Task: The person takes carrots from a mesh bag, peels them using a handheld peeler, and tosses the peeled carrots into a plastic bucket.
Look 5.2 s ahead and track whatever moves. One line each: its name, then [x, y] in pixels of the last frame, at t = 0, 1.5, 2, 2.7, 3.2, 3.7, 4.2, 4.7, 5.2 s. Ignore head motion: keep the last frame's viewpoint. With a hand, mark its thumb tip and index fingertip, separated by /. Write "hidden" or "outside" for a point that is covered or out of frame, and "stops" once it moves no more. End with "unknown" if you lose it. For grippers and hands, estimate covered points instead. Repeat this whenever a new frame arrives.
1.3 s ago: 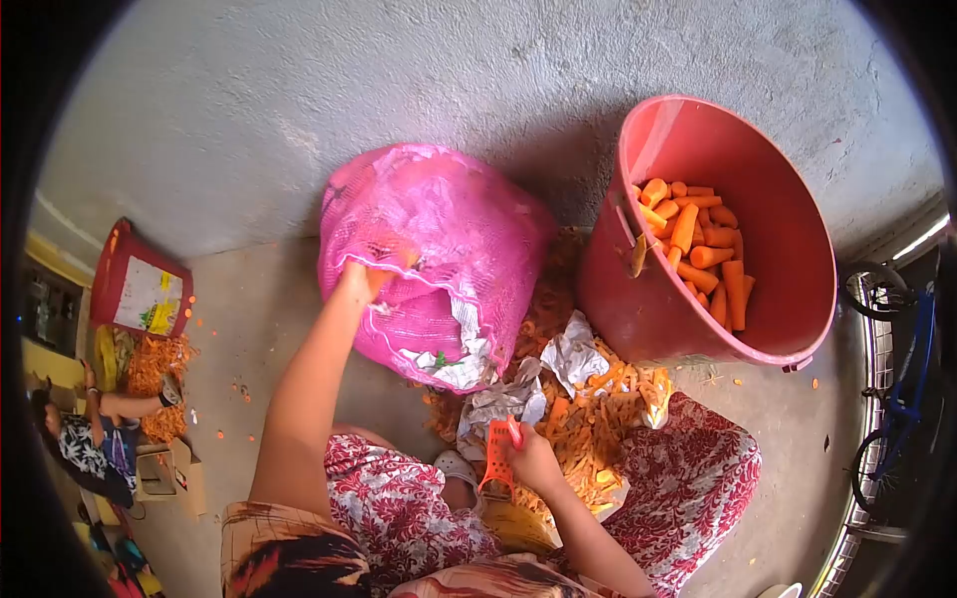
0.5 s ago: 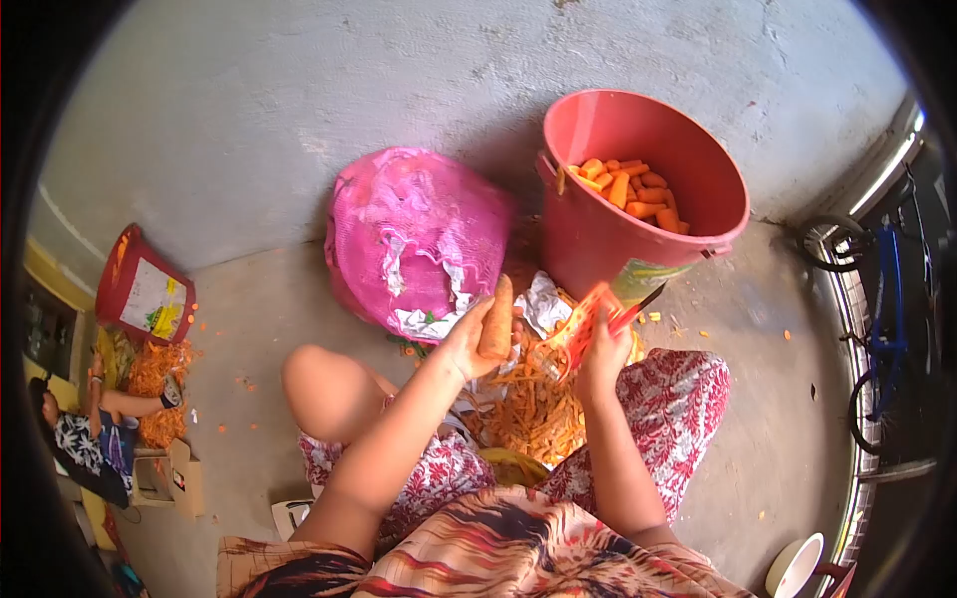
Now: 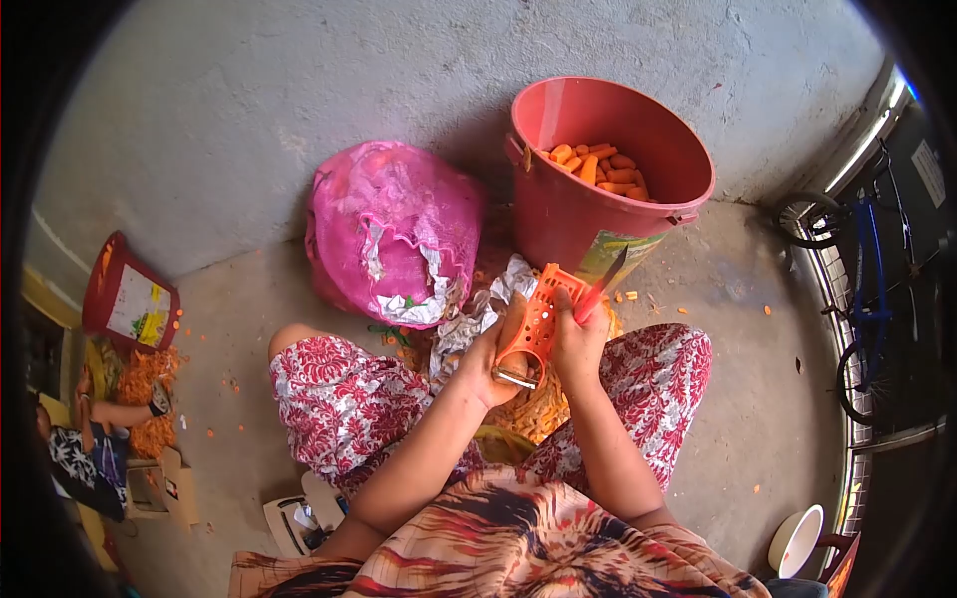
carrot: [513, 332] [508, 370] [505, 366] [501, 356] [499, 361] [503, 364] [499, 360] [503, 369] [494, 364]
orange handheld peeler: [538, 321] [584, 274] [519, 332] [520, 333] [586, 273] [517, 333] [554, 302] [526, 324] [532, 318]
red-handled knife: [601, 286] [632, 253] [566, 294] [572, 292] [635, 254] [564, 291] [605, 273] [568, 289] [582, 286]
left hand: [510, 314]/[535, 310] [503, 348]/[525, 367] [501, 331]/[522, 333] [499, 329]/[521, 330] [493, 342]/[514, 357] [500, 323]/[522, 326] [495, 337]/[517, 346] [504, 336]/[528, 343] [491, 334]/[512, 341]
right hand: [560, 290]/[555, 288] [607, 251]/[602, 257] [535, 298]/[530, 296] [541, 298]/[536, 302] [609, 255]/[602, 258] [533, 300]/[528, 299] [573, 274]/[569, 272] [546, 292]/[544, 297] [553, 286]/[545, 293]

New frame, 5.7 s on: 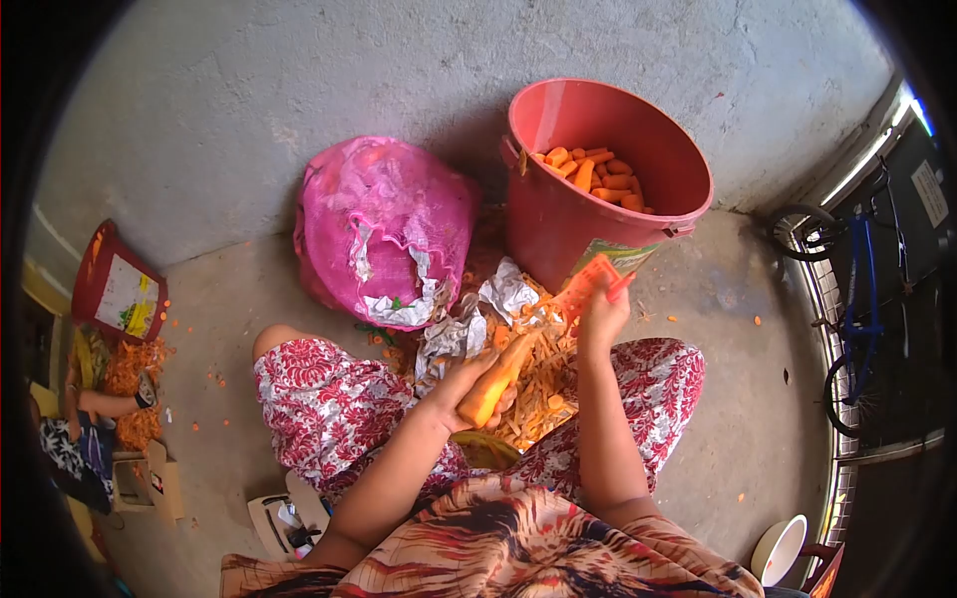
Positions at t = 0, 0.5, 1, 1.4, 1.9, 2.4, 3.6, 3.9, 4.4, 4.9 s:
carrot: [495, 380] [482, 381] [498, 389] [485, 385] [495, 384] [485, 386] [483, 381] [484, 380] [483, 384] [473, 374]
orange handheld peeler: [580, 293] [507, 343] [584, 288] [509, 342] [583, 285] [500, 348] [501, 345] [587, 290] [499, 349] [575, 301]
red-handled knife: [628, 278] [560, 305] [627, 276] [561, 304] [630, 269] [551, 310] [540, 310] [633, 276] [549, 311] [619, 276]
left hand: [492, 350]/[513, 377] [485, 341]/[509, 348] [496, 363]/[515, 390] [490, 341]/[511, 346] [491, 360]/[509, 382] [486, 342]/[507, 350] [487, 342]/[509, 350] [480, 360]/[501, 374] [480, 339]/[503, 342] [480, 361]/[489, 372]
right hand: [606, 273]/[600, 273] [530, 307]/[522, 309] [606, 269]/[602, 277] [531, 307]/[526, 316] [608, 265]/[600, 270] [520, 315]/[517, 320] [522, 314]/[522, 324] [612, 270]/[606, 273] [519, 317]/[521, 326] [592, 279]/[585, 283]

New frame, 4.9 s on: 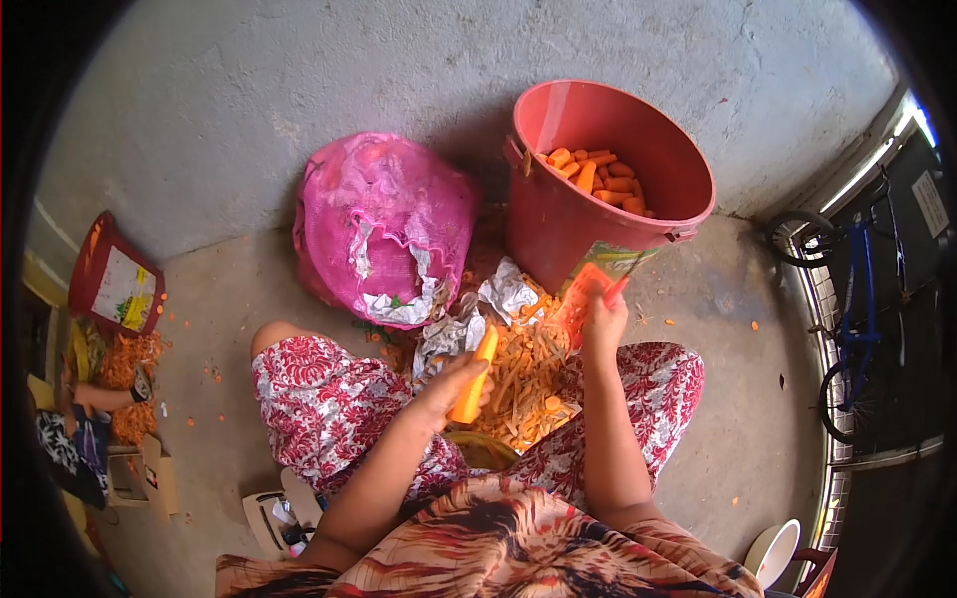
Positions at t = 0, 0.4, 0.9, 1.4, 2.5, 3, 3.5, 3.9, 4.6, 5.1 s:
carrot: [474, 375] [454, 337] [457, 341] [445, 326] [457, 343] [455, 340] [457, 347] [461, 350] [470, 377] [579, 90]
orange handheld peeler: [577, 303] [504, 384] [496, 387] [490, 410] [491, 382] [487, 395] [487, 399] [493, 396] [493, 420] [493, 411]
red-handled knife: [622, 280] [503, 340] [494, 347] [478, 372] [491, 343] [479, 349] [486, 357] [489, 355] [475, 367] [466, 376]
left hand: [482, 362]/[491, 373] [459, 349]/[447, 333] [461, 347]/[446, 335] [454, 317]/[454, 318] [458, 360]/[446, 341] [457, 353]/[446, 336] [457, 360]/[450, 348] [465, 366]/[459, 356] [474, 391]/[469, 373] [558, 197]/[527, 193]
right hand: [595, 282]/[588, 286] [498, 361]/[498, 362] [487, 366]/[491, 372] [477, 393]/[487, 394] [490, 365]/[496, 364] [487, 376]/[487, 372] [480, 374]/[485, 380] [485, 374]/[485, 375] [477, 399]/[480, 399] [475, 388]/[486, 392]

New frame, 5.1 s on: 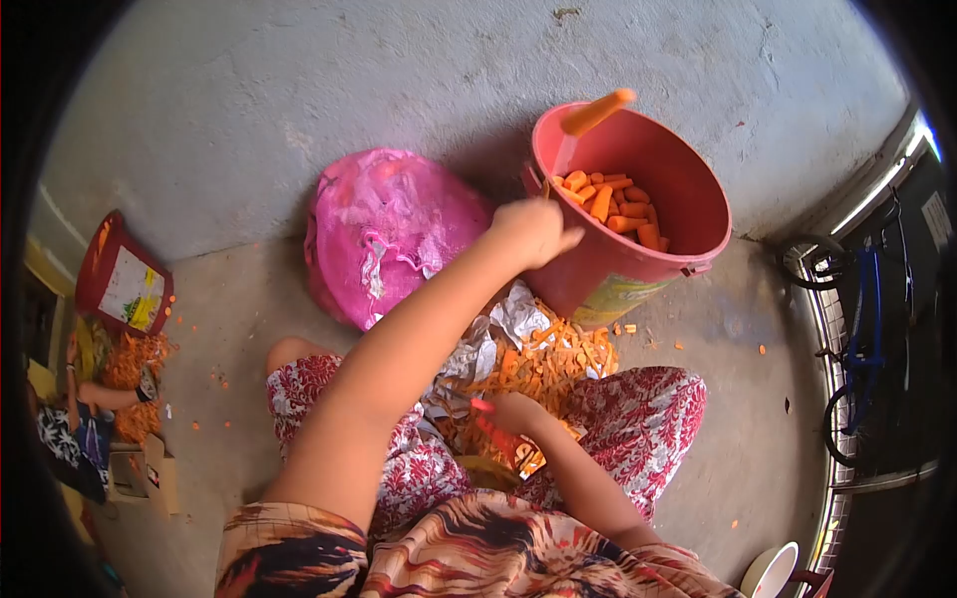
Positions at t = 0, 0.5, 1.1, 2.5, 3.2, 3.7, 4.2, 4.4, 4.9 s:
carrot: [597, 112] [588, 168] stops
carrot: hidden hidden hidden hidden hidden hidden [401, 249] [421, 268] [496, 378]
orange handheld peeler: [501, 438] [542, 410] [520, 373] [517, 368] [520, 367] [533, 368] [534, 356] [544, 360] [573, 361]
red-handled knife: [476, 404] [491, 382] [477, 349] [477, 348] [480, 346] [488, 342] [507, 321] [526, 318] [624, 321]
left hand: [576, 236]/[545, 230] [368, 245]/[369, 247] [373, 248]/[367, 247] unknown
right hand: [485, 416]/[495, 419] [519, 389]/[524, 384] [498, 352]/[504, 350] [496, 351]/[504, 351] [500, 349]/[506, 349] [509, 348]/[517, 348] [526, 338]/[526, 332] [537, 337]/[533, 334] [592, 322]/[578, 322]

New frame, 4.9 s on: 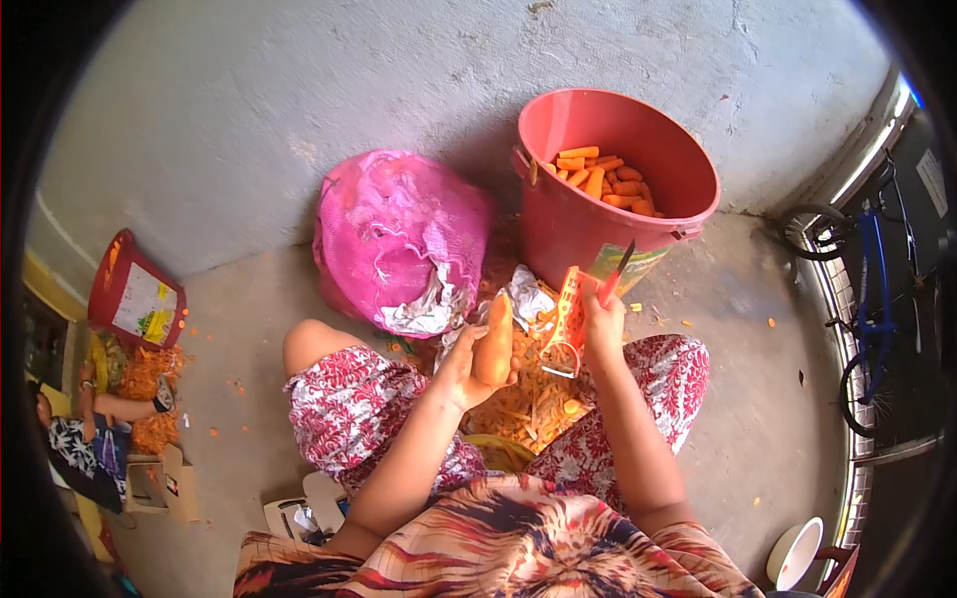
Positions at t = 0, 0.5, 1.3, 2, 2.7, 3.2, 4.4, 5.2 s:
carrot: [495, 339] [515, 365] [512, 393] [519, 399] [516, 394] [506, 385] [503, 385] [498, 381]
orange handheld peeler: [568, 320] [539, 345] [581, 282] [588, 287] [563, 302] [517, 356] [564, 307] [528, 342]
red-handled knife: [615, 277] [596, 302] [625, 261] [629, 268] [608, 282] [564, 316] [617, 276] [580, 298]
left hand: [484, 323]/[511, 325] [507, 344]/[531, 339] [506, 366]/[526, 371] [509, 371]/[534, 379] [508, 368]/[533, 377] [497, 351]/[521, 352] [497, 357]/[519, 364] [497, 352]/[519, 355]
right hand: [583, 280]/[570, 282] [567, 303]/[553, 310] [607, 254]/[596, 264] [611, 266]/[606, 269] [589, 277]/[585, 279] [539, 316]/[534, 322] [591, 276]/[582, 274] [549, 300]/[540, 300]

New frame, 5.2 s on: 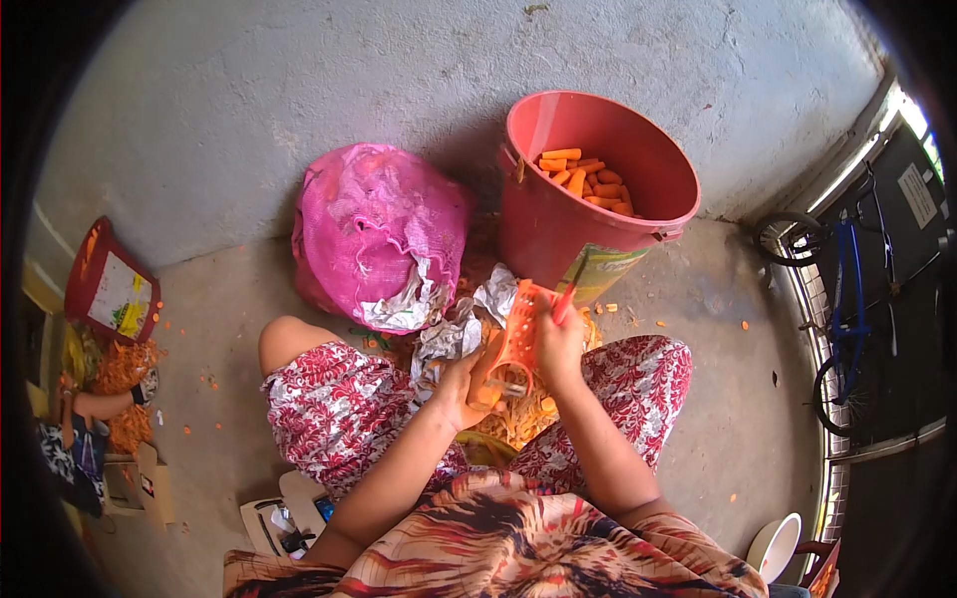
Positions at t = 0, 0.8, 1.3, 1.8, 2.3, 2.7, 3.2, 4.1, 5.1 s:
orange handheld peeler: [517, 336] [507, 342] [505, 344] [532, 326] [508, 332] [520, 321] [534, 309] [564, 294] [543, 344]
red-handled knife: [570, 293] [556, 304] [550, 305] [585, 285] [553, 302] [571, 287] [576, 289] [603, 278] [561, 305]
left hand: [485, 346]/[507, 350] [488, 349]/[507, 351] [483, 345]/[505, 343] [470, 350]/[492, 351] [480, 351]/[503, 359] [479, 349]/[498, 352] [486, 354]/[508, 365] [487, 354]/[508, 360] [493, 362]/[485, 355]
right hand: [539, 294]/[529, 294] [531, 303]/[523, 309] [526, 304]/[517, 309] [555, 288]/[544, 286] [533, 295]/[529, 290] [544, 288]/[534, 292] [559, 286]/[553, 296] [588, 271]/[579, 273] [548, 316]/[539, 311]

